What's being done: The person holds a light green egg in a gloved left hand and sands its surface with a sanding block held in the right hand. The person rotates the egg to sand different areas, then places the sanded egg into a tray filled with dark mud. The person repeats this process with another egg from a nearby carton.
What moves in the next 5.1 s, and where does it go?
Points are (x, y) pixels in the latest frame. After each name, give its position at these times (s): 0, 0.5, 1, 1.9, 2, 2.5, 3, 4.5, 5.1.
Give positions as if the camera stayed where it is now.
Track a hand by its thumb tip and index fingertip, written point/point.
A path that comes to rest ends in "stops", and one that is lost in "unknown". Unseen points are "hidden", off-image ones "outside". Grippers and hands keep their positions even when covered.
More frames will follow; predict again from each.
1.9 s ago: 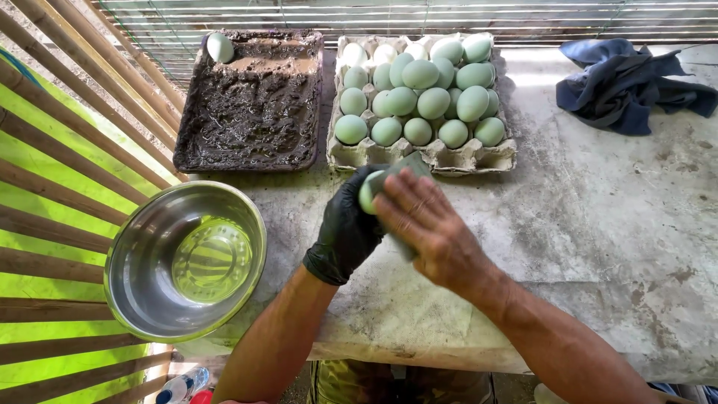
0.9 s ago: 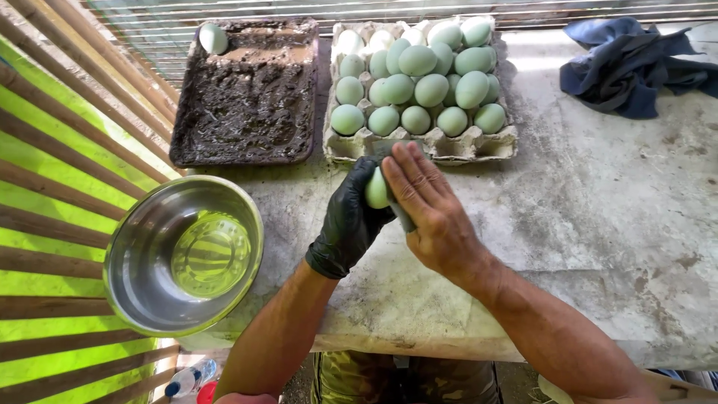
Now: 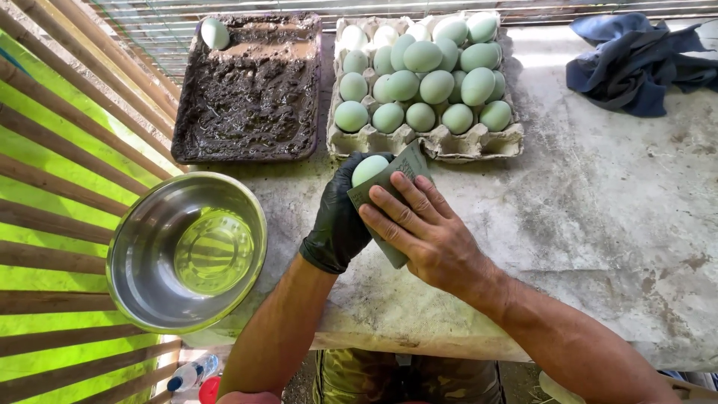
light green egg: (371, 176) (390, 179) (387, 192) (386, 175) (386, 173) (393, 177) (387, 178) (403, 177) (387, 167)
gray-green sandpaper: (393, 202) (446, 166) (409, 185) (406, 192) (395, 202) (430, 175) (420, 180) (432, 168) (406, 198)
left hand: (369, 156)/(393, 173) (384, 163)/(402, 151) (370, 154)/(394, 149) (385, 165)/(393, 159) (384, 163)/(391, 156) (389, 163)/(399, 154) (381, 150)/(395, 132) (408, 178)/(397, 134) (378, 156)/(398, 149)
right hand: (399, 230)/(362, 211) (447, 177)/(439, 135) (405, 207)/(388, 170) (402, 222)/(375, 195) (394, 230)/(363, 207) (433, 193)/(408, 153) (422, 206)/(389, 173) (441, 182)/(427, 148) (395, 227)/(364, 204)

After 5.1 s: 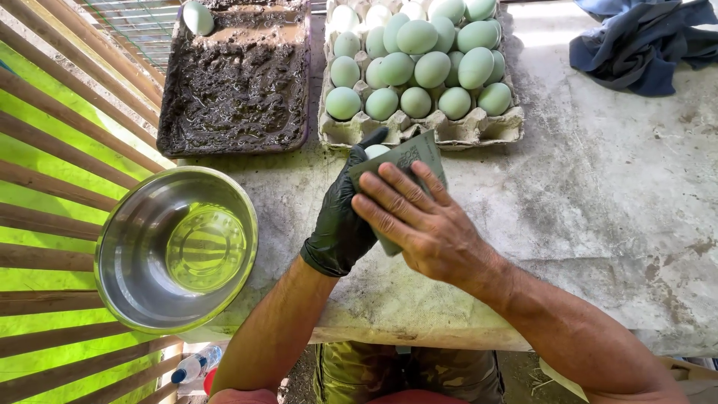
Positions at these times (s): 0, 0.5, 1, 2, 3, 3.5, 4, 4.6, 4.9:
light green egg: (378, 157) (375, 171) (372, 169) (372, 166) (373, 170) (371, 157) (379, 178) (383, 188) (370, 159)
gray-green sandpaper: (399, 189) (409, 169) (406, 171) (418, 163) (424, 163) (395, 188) (439, 136) (410, 177) (396, 198)
left hand: (368, 145)/(389, 137) (351, 149)/(392, 139) (346, 140)/(381, 137) (348, 146)/(366, 138) (363, 157)/(369, 147) (356, 140)/(376, 125) (350, 152)/(385, 147) (383, 157)/(398, 155) (366, 150)/(380, 143)
right hand: (389, 219)/(355, 196) (403, 198)/(380, 162) (401, 197)/(380, 163) (421, 188)/(386, 151) (414, 185)/(383, 149) (389, 215)/(357, 182) (442, 165)/(437, 116) (407, 203)/(397, 155) (387, 224)/(355, 199)

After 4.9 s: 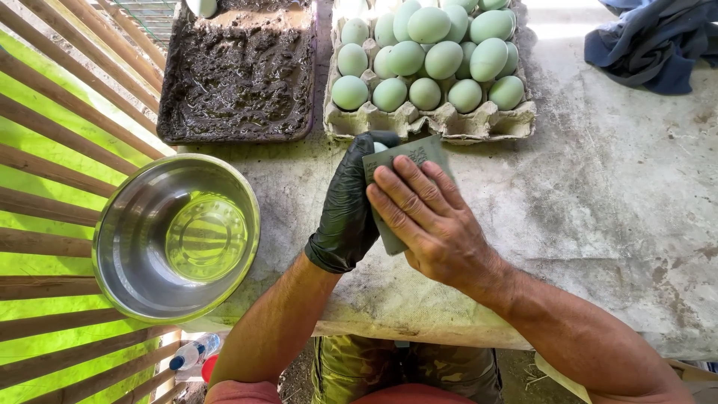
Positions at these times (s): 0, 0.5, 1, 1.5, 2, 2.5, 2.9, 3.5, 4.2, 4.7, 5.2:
light green egg: (380, 150) (382, 150) (383, 150) (382, 146) (388, 146) (380, 166) (383, 166) (354, 160) (340, 225) (325, 191) outside
gray-green sandpaper: (406, 191) (403, 176) (409, 191) (405, 181) (408, 183) (435, 158) (431, 169) (454, 202) stops
left hand: (377, 141)/(392, 134) (382, 145)/(397, 138) (382, 142)/(398, 129) (379, 141)/(393, 121) (382, 147)/(396, 123) (377, 141)/(397, 129) (369, 133)/(403, 126) (377, 165)/(363, 121) (330, 205)/(346, 199) (341, 202)/(322, 159) outside
right hand: (395, 218)/(364, 191) (398, 199)/(377, 165) (393, 218)/(373, 183) (399, 208)/(374, 176) (395, 220)/(363, 209) (413, 192)/(388, 167) (418, 190)/(385, 164) (420, 201)/(405, 182) (415, 204)/(400, 187) stops

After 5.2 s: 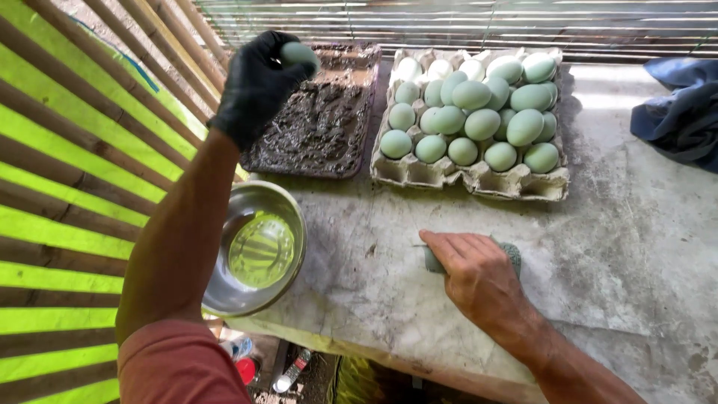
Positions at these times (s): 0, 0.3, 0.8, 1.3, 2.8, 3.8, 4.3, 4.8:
light green egg: (298, 57) (281, 24) (289, 15) (301, 31) (318, 50) stops
gray-green sandpaper: (471, 257) (468, 254) (461, 254) (460, 258) (471, 273) stops
light green egg: (471, 95) (471, 95) (471, 95) (471, 95) (471, 95) (479, 94) (479, 94) (480, 72)
left hand: (316, 70)/(303, 48) (293, 34)/(284, 26) (292, 21)/(286, 8) (299, 36)/(293, 26) (429, 31)/(450, 26) (471, 112)/(489, 84) (474, 111)/(491, 85) (482, 70)/(487, 62)
right hand: (437, 253)/(422, 231) (440, 254)/(419, 234) (451, 260)/(416, 234) (444, 264)/(413, 239) (433, 266)/(437, 250) (427, 270)/(430, 254) (431, 269)/(429, 254) (433, 267)/(429, 254)

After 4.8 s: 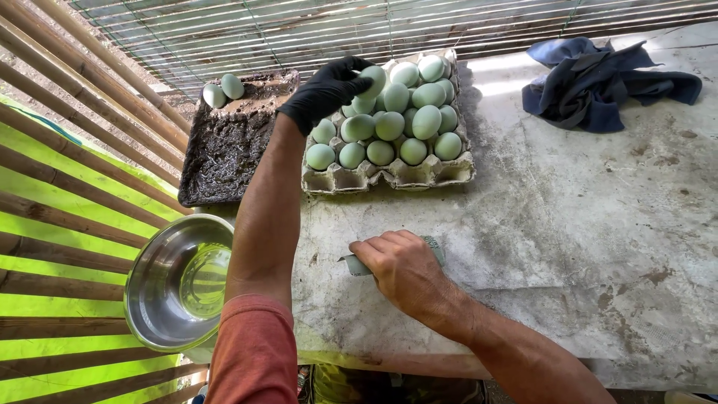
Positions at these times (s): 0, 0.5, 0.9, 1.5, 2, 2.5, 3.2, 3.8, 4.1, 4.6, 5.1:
gray-green sandpaper: (393, 256) (391, 258) (391, 256) (391, 259) (392, 259) (391, 259) (391, 259) (391, 263) (390, 262) (392, 266) (389, 271)
light green egg: (371, 82) (372, 99) (359, 90) (336, 108) (331, 108) stops
light green egg: (320, 156) (320, 156) (320, 156) (320, 156) (320, 156) (320, 156) (320, 156) (321, 156) (318, 151) (316, 114) (314, 150)
left hand: (371, 81)/(375, 73) (369, 110)/(380, 89) (361, 97)/(365, 70) (337, 117)/(339, 99) (335, 116)/(330, 93) (334, 116)/(335, 93) (315, 139)/(309, 115) (324, 175)/(324, 147) (328, 167)/(325, 143) (297, 123)/(322, 92) (322, 161)/(318, 135)
right hand: (357, 258)/(352, 248) (353, 262)/(351, 250) (351, 263)/(351, 250) (354, 265)/(349, 252) (354, 266)/(349, 253) (347, 271)/(349, 254) (349, 268)/(350, 254) (360, 263)/(351, 260) (359, 263)/(351, 259) (370, 268)/(362, 263) (364, 270)/(357, 274)

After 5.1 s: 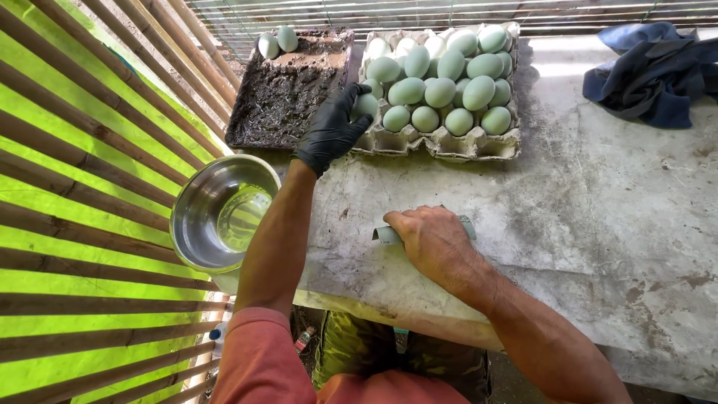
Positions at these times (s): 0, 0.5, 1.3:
light green egg: (365, 108) (377, 120) (369, 130)
left hand: (371, 119)/(372, 91) (385, 133)/(389, 105) (379, 135)/(385, 114)
right hand: (400, 225)/(392, 230) (387, 232)/(392, 234) (387, 237)/(396, 235)

